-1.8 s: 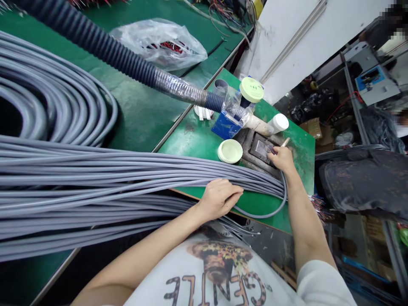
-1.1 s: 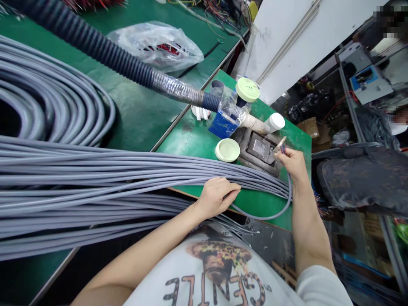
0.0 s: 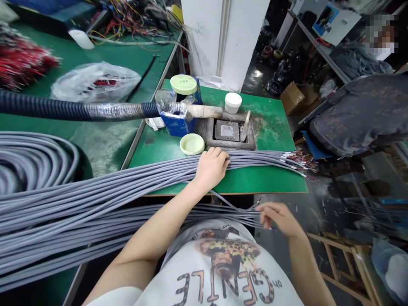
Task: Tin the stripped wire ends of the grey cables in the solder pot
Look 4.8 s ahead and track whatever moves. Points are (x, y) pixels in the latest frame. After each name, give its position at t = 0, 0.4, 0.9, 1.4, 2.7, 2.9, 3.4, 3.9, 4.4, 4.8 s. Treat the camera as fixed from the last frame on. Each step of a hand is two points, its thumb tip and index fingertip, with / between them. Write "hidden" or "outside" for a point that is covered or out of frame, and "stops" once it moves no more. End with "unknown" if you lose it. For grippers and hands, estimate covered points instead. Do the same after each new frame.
grey cable with stripped ends: hidden (265, 191) (241, 196) (235, 187) (234, 202) (232, 198) (220, 187) (227, 172) (227, 171) (250, 167)
left hand: (229, 160)/(227, 159) (243, 200)/(243, 196) (238, 185)/(236, 190) (220, 178)/(218, 177) (223, 185)/(224, 183) (220, 181)/(220, 179) (200, 164)/(204, 163) (205, 172)/(209, 170) stops
right hand: (263, 210)/(255, 211) (315, 173)/(304, 163) (236, 201)/(237, 202) (236, 193)/(242, 204) (229, 183)/(223, 182) (227, 182)/(225, 179) (201, 155)/(202, 159) (195, 139)/(197, 142) (197, 137)/(198, 140) (234, 123)/(235, 125)

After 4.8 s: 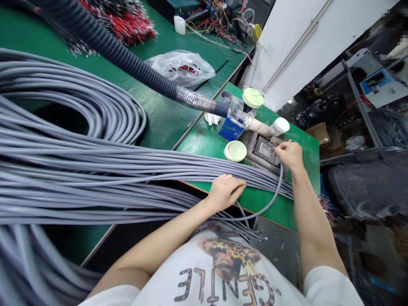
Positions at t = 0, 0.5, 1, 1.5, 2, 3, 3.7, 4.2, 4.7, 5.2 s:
grey cable with stripped ends: (276, 195) (274, 192) (275, 191) (264, 189) (272, 189) (274, 190) (267, 217) (265, 225) (263, 232) (254, 233)
left hand: (244, 187)/(245, 186) (244, 187)/(246, 186) (244, 187)/(246, 186) (244, 187)/(246, 185) (244, 187)/(246, 186) (243, 187)/(245, 186) (258, 185)/(258, 182) (257, 190)/(256, 177) (268, 214)/(266, 221) (260, 210)/(261, 214)
right hand: (278, 149)/(277, 150) (272, 150)/(271, 150) (263, 146)/(263, 151) (241, 148)/(242, 151) (262, 145)/(261, 148) (272, 149)/(272, 151) (260, 184)/(258, 189) (263, 197)/(262, 181) (264, 200)/(260, 199) (280, 184)/(275, 188)

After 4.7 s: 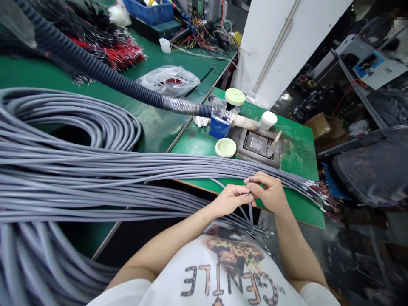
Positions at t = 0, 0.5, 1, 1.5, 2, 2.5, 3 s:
grey cable with stripped ends: (251, 214) (245, 217) (241, 218) (238, 209) (245, 207) (244, 204) (240, 201)
left hand: (254, 197)/(256, 205) (248, 195)/(252, 201) (243, 196)/(246, 196) (236, 185)/(241, 185) (245, 190)/(245, 191) (243, 187)/(243, 184) (231, 170)/(235, 169)
right hand: (250, 184)/(247, 185) (265, 169)/(260, 173) (247, 180)/(247, 185) (251, 189)/(246, 183) (243, 176)/(243, 178) (246, 171)/(247, 176) (242, 191)/(232, 187)

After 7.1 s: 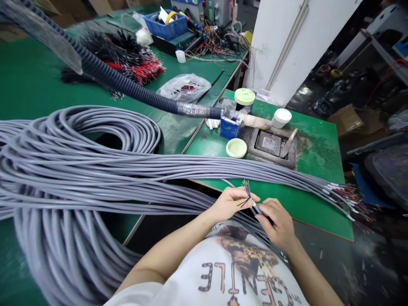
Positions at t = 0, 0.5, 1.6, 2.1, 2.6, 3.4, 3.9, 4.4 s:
grey cable with stripped ends: (266, 218) (266, 216) (282, 243) (282, 240) (263, 239) hidden hidden hidden
grey cable with stripped ends: hidden hidden hidden hidden hidden (301, 198) (325, 217) (303, 260)
left hand: (255, 204)/(258, 202) (255, 205)/(260, 201) (278, 216)/(276, 224) (276, 212)/(274, 222) (274, 190)/(277, 184) (290, 202)/(288, 199) (295, 218)/(296, 206) (307, 222)/(299, 226)
right hand: (259, 216)/(254, 209) (260, 215)/(253, 206) (277, 237)/(275, 229) (276, 233)/(272, 226) (303, 258)/(301, 263) (330, 209)/(320, 200) (325, 232)/(316, 220) (314, 288)/(293, 271)

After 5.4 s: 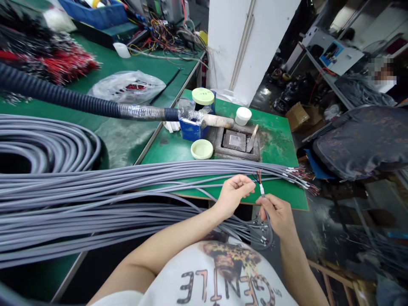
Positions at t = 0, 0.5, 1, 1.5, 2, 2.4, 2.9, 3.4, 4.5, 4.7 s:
grey cable with stripped ends: (268, 223) (265, 219) (261, 219) (260, 216) (252, 210) (249, 209) (243, 201) (226, 191) (238, 179) (249, 175)
left hand: (255, 183)/(253, 185) (254, 180)/(253, 182) (252, 181)/(249, 181) (254, 186)/(251, 188) (250, 188)/(250, 189) (246, 190)/(247, 188) (233, 176)/(232, 180) (212, 166)/(215, 167) (218, 178)/(218, 177) (218, 177)/(218, 178)
right hand: (262, 199)/(258, 208) (259, 200)/(255, 208) (255, 199)/(256, 212) (254, 195)/(249, 187) (252, 186)/(247, 182) (249, 185)/(248, 190) (237, 176)/(238, 176) (208, 148)/(208, 151) (218, 136)/(219, 138) (238, 134)/(239, 137)

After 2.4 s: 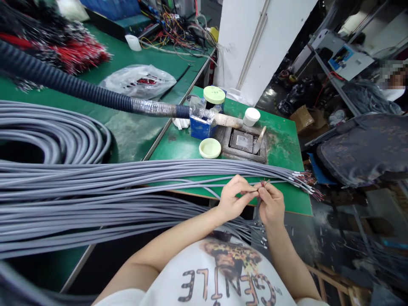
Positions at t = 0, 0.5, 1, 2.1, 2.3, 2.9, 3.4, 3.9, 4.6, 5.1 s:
grey cable with stripped ends: (258, 212) (253, 204) (236, 194) (246, 181) (256, 177) (258, 181) (258, 181) (248, 182) (245, 181) (259, 180)
left hand: (256, 193)/(257, 192) (243, 178)/(241, 182) (224, 167)/(225, 168) (226, 178)/(226, 178) stops
right hand: (259, 188)/(257, 193) (248, 178)/(249, 179) (219, 149)/(219, 151) (227, 136)/(228, 139) (246, 136)/(247, 138) (248, 137)/(248, 140) (247, 138)/(247, 140) (224, 140)/(224, 140) (217, 139)/(217, 140) (249, 137)/(249, 138)

